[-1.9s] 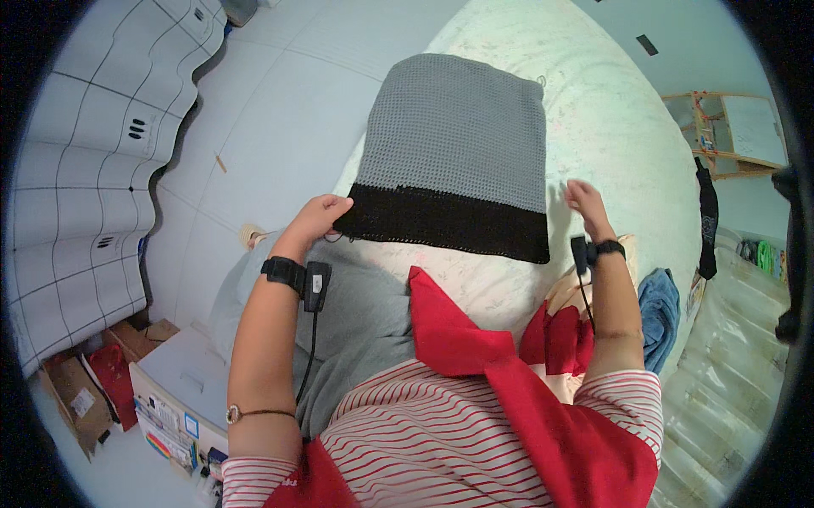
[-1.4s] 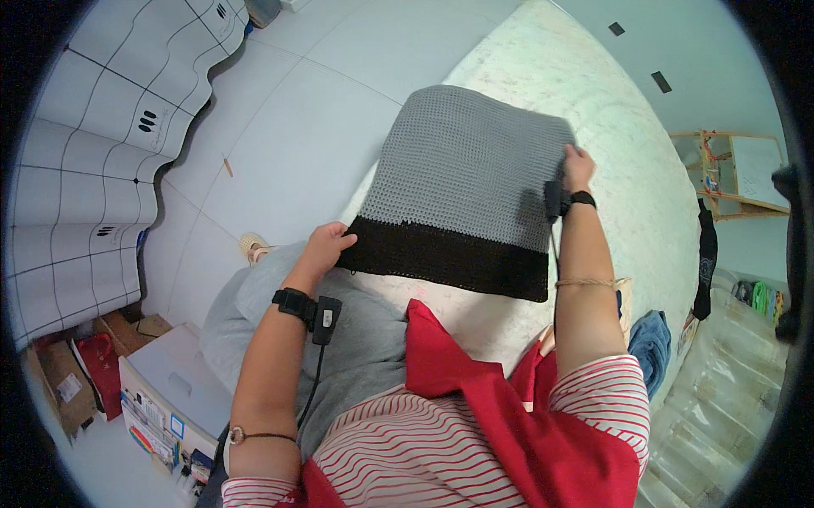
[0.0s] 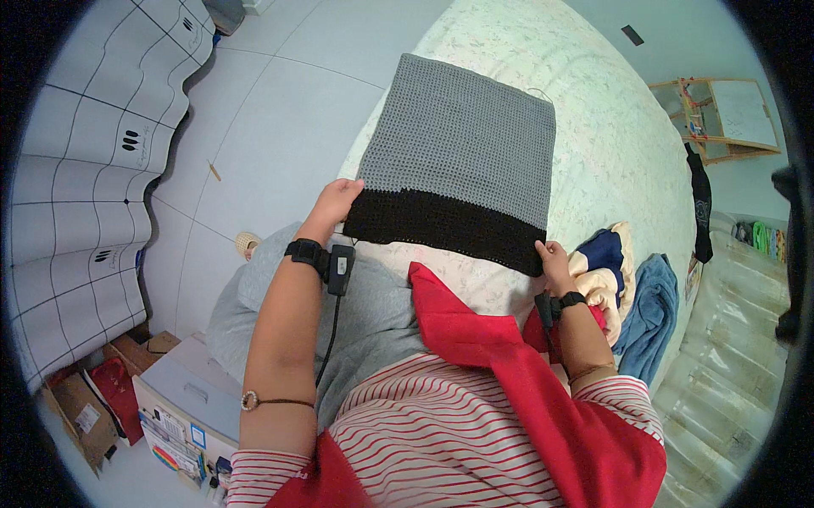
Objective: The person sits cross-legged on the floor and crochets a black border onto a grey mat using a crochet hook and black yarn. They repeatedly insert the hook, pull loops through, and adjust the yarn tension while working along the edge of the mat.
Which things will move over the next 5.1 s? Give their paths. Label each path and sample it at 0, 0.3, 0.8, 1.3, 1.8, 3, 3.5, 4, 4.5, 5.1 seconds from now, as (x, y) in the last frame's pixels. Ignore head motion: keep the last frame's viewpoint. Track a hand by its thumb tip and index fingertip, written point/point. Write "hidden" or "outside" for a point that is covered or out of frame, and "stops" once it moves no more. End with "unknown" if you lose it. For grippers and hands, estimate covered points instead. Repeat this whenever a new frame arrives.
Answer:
grey and black crocheted mat: (458, 163) (456, 163) (456, 167) (441, 170) (444, 171) (455, 167) (447, 168) (447, 158) (449, 159) (453, 167)
black yarn: (328, 240) (328, 240) (328, 240) (328, 240) (328, 240) (328, 240) (328, 240) (338, 237) (341, 229) hidden
left hand: (360, 187)/(359, 194) (359, 202)/(358, 204) (364, 212)/(356, 215) (367, 193)/(359, 202) (371, 194)/(361, 205) (355, 214)/(356, 206) (356, 206)/(358, 205) (354, 202)/(358, 193) (331, 217)/(333, 213) (341, 207)/(333, 203)
right hand: (538, 242)/(539, 250) (534, 259)/(537, 262) (539, 208)/(548, 200) (403, 107)/(401, 98) (423, 73)/(433, 62) (533, 262)/(536, 260) (408, 243)/(410, 217) (398, 218)/(392, 206) (399, 219)/(396, 208) (543, 242)/(547, 235)

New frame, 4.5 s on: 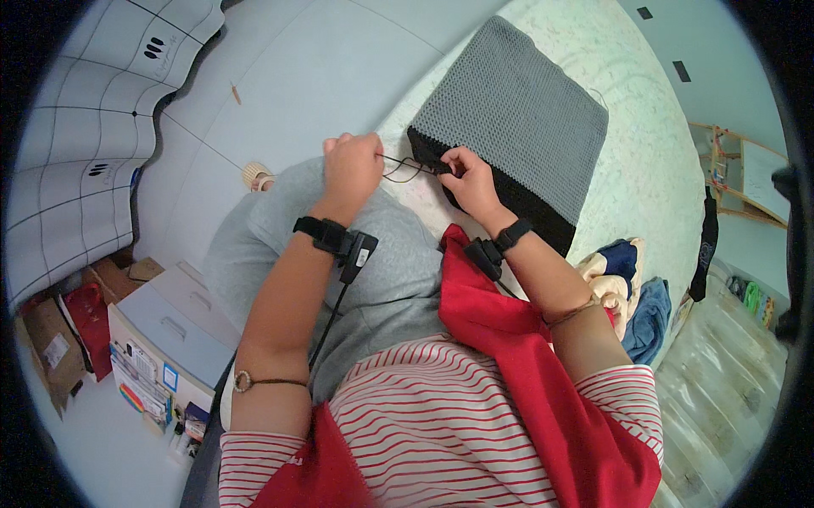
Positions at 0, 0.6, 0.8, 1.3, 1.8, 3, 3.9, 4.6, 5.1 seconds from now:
black yarn: (399, 168) hidden hidden hidden hidden (336, 165) stops
left hand: (374, 156)/(377, 153) (388, 149)/(377, 142) (391, 155)/(378, 156) (377, 156)/(374, 154) (379, 163)/(379, 156) (394, 173)/(394, 177) (235, 203)/(237, 195) (212, 201)/(214, 198) (201, 209)/(200, 199)
right hand: (445, 175)/(445, 163) (570, 236)/(575, 230) (570, 262)/(568, 260) (552, 266)/(551, 262) (555, 260)/(553, 255) (426, 208)/(409, 186) (328, 94)/(332, 94) (245, 106)/(245, 100) (249, 102)/(252, 99)

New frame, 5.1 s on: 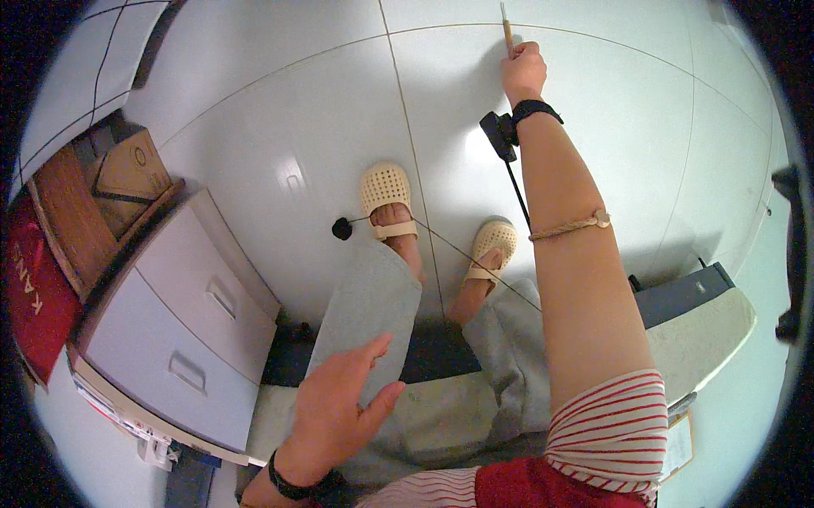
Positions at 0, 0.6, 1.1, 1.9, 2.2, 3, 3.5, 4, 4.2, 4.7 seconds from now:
grey and black crocheted mat: (630, 424) (630, 424) (630, 424) (618, 432) (622, 446) (614, 447) stops
wooden-handled crochet hook: (509, 37) (716, 375) (539, 485) (540, 487) (548, 496) (556, 486) (557, 481) (546, 479) (558, 472) (567, 472)
black yarn: (342, 229) (481, 268) hidden hidden hidden (572, 444) (562, 426) (587, 440) (589, 436) (593, 442)
left hand: (395, 390)/(386, 337) (503, 325)/(499, 295) (558, 486)/(570, 474) (568, 442)/(572, 422) (585, 463)/(577, 452) (600, 456)/(595, 448) (573, 439)/(589, 420) (609, 434)/(614, 431) (601, 431)/(611, 424) (603, 432)/(607, 408)
right hand: (510, 56)/(514, 54) (686, 371)/(687, 362) (531, 476)/(532, 469) (538, 466)/(535, 463) (547, 478)/(546, 470) (565, 468)/(571, 468) (566, 461)/(569, 462) (554, 457)/(558, 459) (557, 452)/(569, 456) (568, 452)/(579, 457)

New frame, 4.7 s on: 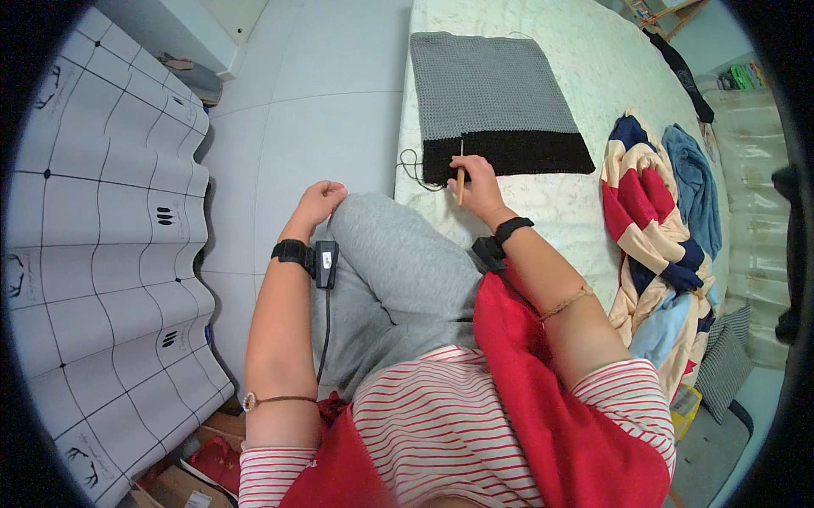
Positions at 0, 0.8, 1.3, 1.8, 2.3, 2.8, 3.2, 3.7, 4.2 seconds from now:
wooden-handled crochet hook: (460, 180) (655, 93) (504, 149) (484, 159) (480, 153) (485, 156) (461, 178) (473, 165) (487, 143)
black yarn: (412, 168) (412, 168) (411, 166) (414, 166) (415, 167) (413, 162) (411, 161) (419, 167) (450, 136)
left hand: (345, 189)/(342, 188) (458, 237)/(454, 234) (415, 179)/(411, 178) (422, 183)/(418, 184) (416, 187)/(414, 178) (434, 194)/(437, 181) (428, 190)/(432, 183) (425, 170)/(426, 166) (456, 150)/(457, 133)
right hand: (455, 182)/(459, 166) (625, 78)/(610, 68) (484, 138)/(476, 135) (470, 153)/(463, 150) (465, 152)/(458, 147) (468, 151)/(461, 148) (457, 178)/(456, 171) (462, 168)/(464, 164) (466, 151)/(471, 147)

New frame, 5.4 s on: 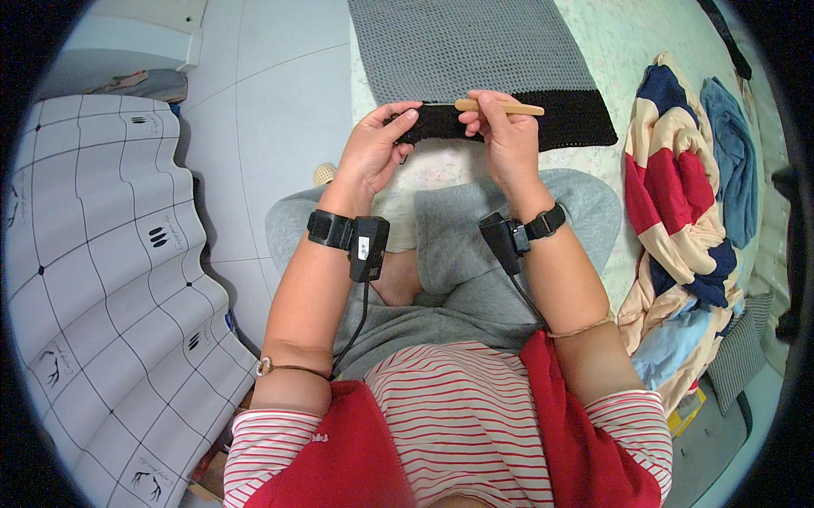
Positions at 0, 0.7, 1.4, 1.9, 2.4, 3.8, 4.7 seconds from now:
wooden-handled crochet hook: (493, 107) (491, 110) (489, 112) (475, 118) (471, 131) (488, 114) (488, 116)
black yarn: (402, 155) (402, 157) (402, 157) (397, 127) (408, 105) (292, 164) (413, 92)
left hand: (414, 111)/(418, 106) (412, 112)/(415, 111) (413, 112)/(416, 112) (405, 112)/(412, 115) (397, 105)/(408, 110) (215, 193)/(218, 185) (422, 98)/(422, 47)
right hand: (484, 94)/(469, 94) (486, 95)/(470, 98) (481, 98)/(466, 100) (452, 120)/(447, 108) (443, 125)/(441, 115) (457, 111)/(461, 101) (459, 115)/(462, 107)

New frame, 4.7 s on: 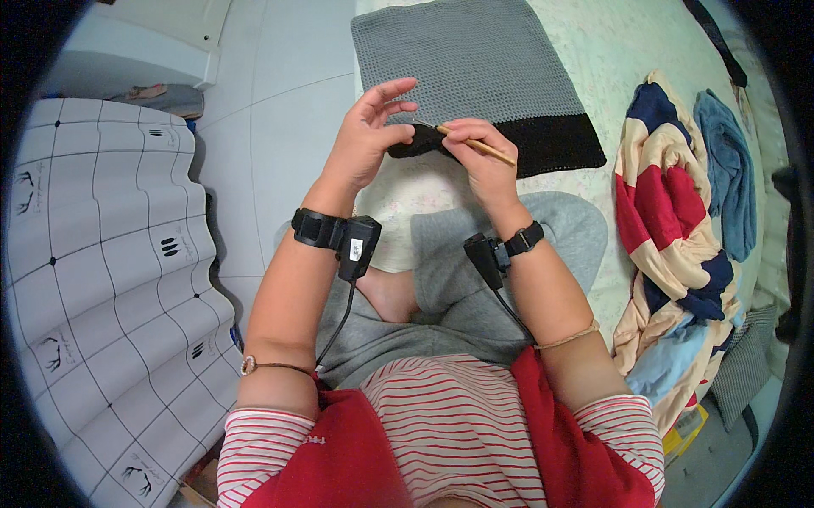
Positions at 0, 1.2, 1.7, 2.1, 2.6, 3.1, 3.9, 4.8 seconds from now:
black yarn: (404, 123) (406, 137) (388, 172) (393, 173) (394, 173) (388, 170) stops
left hand: (412, 129)/(413, 82) (412, 154)/(408, 141) (412, 146)/(415, 143) (416, 146)/(417, 145) (416, 146)/(417, 145) (402, 149)/(408, 143) (394, 146)/(405, 145) (388, 137)/(404, 142)

